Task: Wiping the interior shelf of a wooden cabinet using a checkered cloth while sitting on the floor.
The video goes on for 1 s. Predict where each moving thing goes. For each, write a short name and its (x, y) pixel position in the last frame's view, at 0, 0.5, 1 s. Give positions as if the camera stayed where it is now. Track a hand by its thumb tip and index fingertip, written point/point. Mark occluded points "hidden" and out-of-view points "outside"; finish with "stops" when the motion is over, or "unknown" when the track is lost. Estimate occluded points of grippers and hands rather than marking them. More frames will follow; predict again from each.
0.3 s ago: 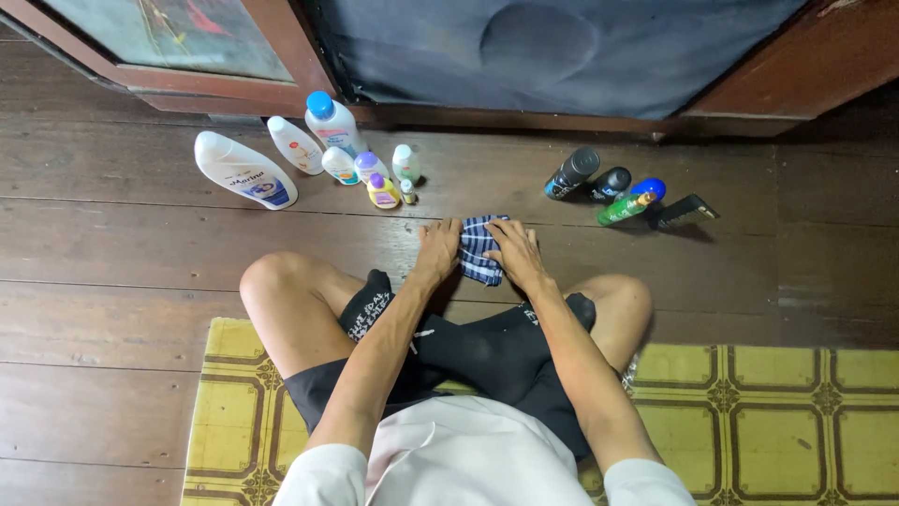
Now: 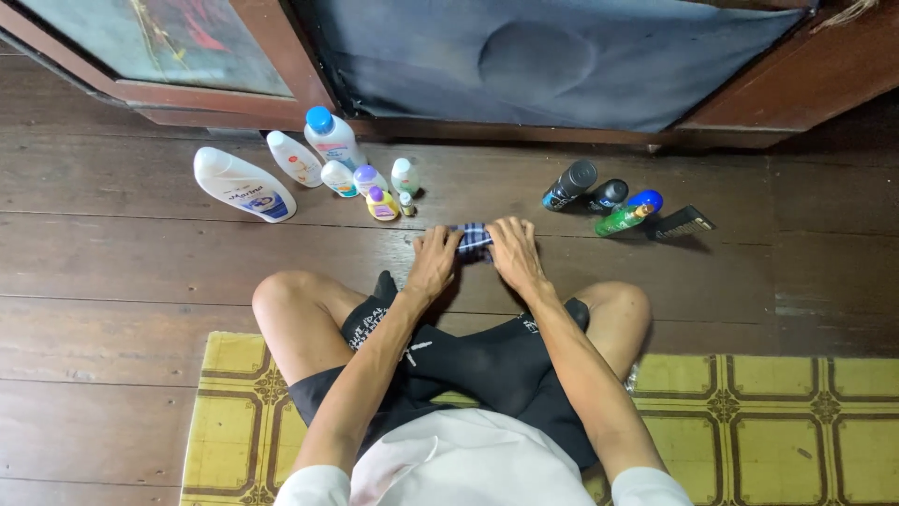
blue checkered cloth: (473, 239) (473, 254) (473, 268)
left hand: (450, 272)/(459, 238) (465, 264)/(457, 259) (462, 279)/(458, 259)
right hand: (488, 245)/(488, 231) (476, 264)/(484, 253) (482, 276)/(481, 248)

